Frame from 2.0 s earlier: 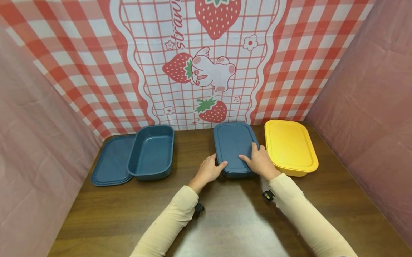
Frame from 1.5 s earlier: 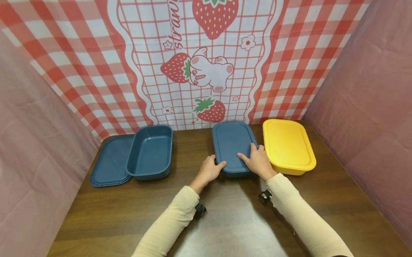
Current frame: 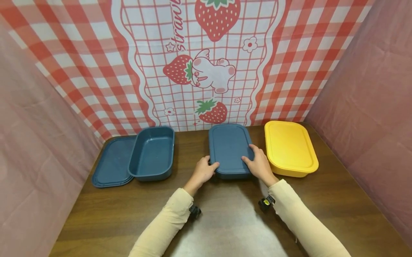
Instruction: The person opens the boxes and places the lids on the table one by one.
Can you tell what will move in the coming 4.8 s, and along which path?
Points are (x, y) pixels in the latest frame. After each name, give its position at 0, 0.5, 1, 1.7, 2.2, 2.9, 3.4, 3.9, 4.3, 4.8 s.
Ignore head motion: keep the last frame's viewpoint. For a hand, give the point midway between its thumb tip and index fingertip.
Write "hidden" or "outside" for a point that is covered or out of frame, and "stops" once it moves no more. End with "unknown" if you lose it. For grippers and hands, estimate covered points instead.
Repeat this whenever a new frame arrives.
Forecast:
blue plastic box: (232, 176) (232, 176) (233, 177) (233, 176) (233, 177) (232, 176) (234, 176) (242, 175) (244, 174) (245, 175)
left hand: (219, 158) (218, 159) (218, 159) (218, 159) (216, 157) (219, 156) (232, 161) (242, 170) (245, 171) (244, 173)
right hand: (250, 150) (252, 151) (253, 153) (250, 158) (249, 165) stops

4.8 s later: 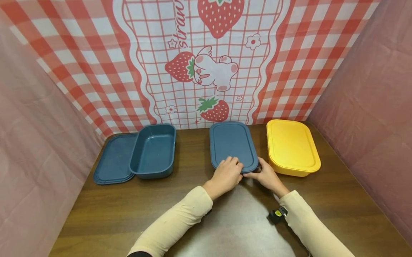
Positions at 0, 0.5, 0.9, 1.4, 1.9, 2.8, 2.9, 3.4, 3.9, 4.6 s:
blue plastic lid: (232, 146) (232, 146) (232, 146) (233, 144) (232, 142) (230, 137) (230, 137) (226, 133) (221, 131) (215, 131)
blue plastic box: (247, 173) (247, 173) (247, 173) (248, 171) (249, 169) (247, 163) (246, 163) (242, 157) (238, 151) (236, 149)
left hand: (245, 172) (244, 170) (244, 170) (244, 168) (243, 167) (240, 160) (240, 160) (234, 157) (227, 156) (220, 155)

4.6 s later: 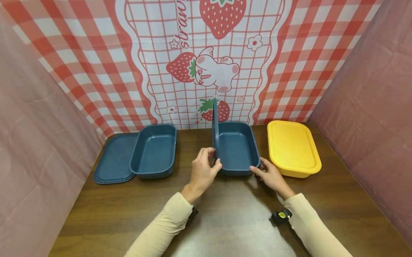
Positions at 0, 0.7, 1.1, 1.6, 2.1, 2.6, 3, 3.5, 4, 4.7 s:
blue plastic lid: (216, 131) (208, 136) (206, 140) (205, 140) (204, 142) (204, 143) (205, 142) (204, 142) (202, 143) (201, 145)
left hand: (220, 155) (213, 155) (209, 155) (208, 156) (208, 158) (208, 159) (209, 158) (207, 160) (204, 163) (202, 164)

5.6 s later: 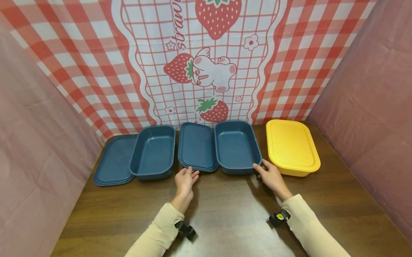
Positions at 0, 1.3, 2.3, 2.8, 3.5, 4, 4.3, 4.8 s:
left hand: (195, 167) (194, 172) (202, 170) (205, 163) (222, 154) (237, 155) (245, 156) (259, 161)
right hand: (258, 161) (258, 161) (259, 164) (260, 167) (266, 162) (274, 157) (279, 154) (290, 152)

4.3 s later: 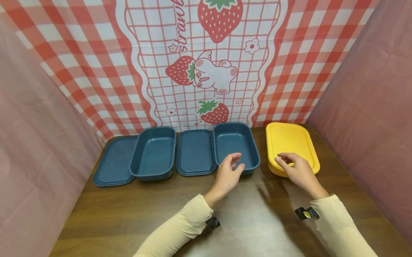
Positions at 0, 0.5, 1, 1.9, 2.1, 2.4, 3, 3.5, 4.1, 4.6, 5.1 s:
yellow plastic lid: (292, 146) (292, 146) (292, 146) (292, 146) (292, 146) (291, 148) (291, 148) (291, 148) (290, 147) (288, 147) (283, 146)
yellow plastic box: (277, 171) (277, 171) (277, 171) (277, 171) (277, 171) (287, 172) (288, 171) (290, 171) (288, 169) (287, 171) (284, 170)
left hand: (246, 158) (259, 163) (272, 167) (275, 169) (274, 167) (275, 166) (275, 162) (276, 161) (276, 162) (276, 164) (273, 165)
right hand: (279, 157) (290, 154) (299, 155) (316, 156) (317, 157) (318, 159) (316, 161) (314, 162) (314, 161) (312, 160) (308, 158)

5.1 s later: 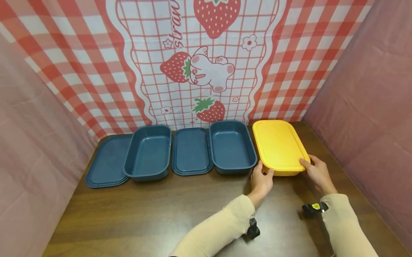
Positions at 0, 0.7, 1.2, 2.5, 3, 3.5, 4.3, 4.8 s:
yellow plastic box: (286, 173) (285, 173) (284, 173) (274, 173) stops
right hand: (305, 156) (303, 156) (304, 155) (282, 168) (279, 169) (280, 169) stops

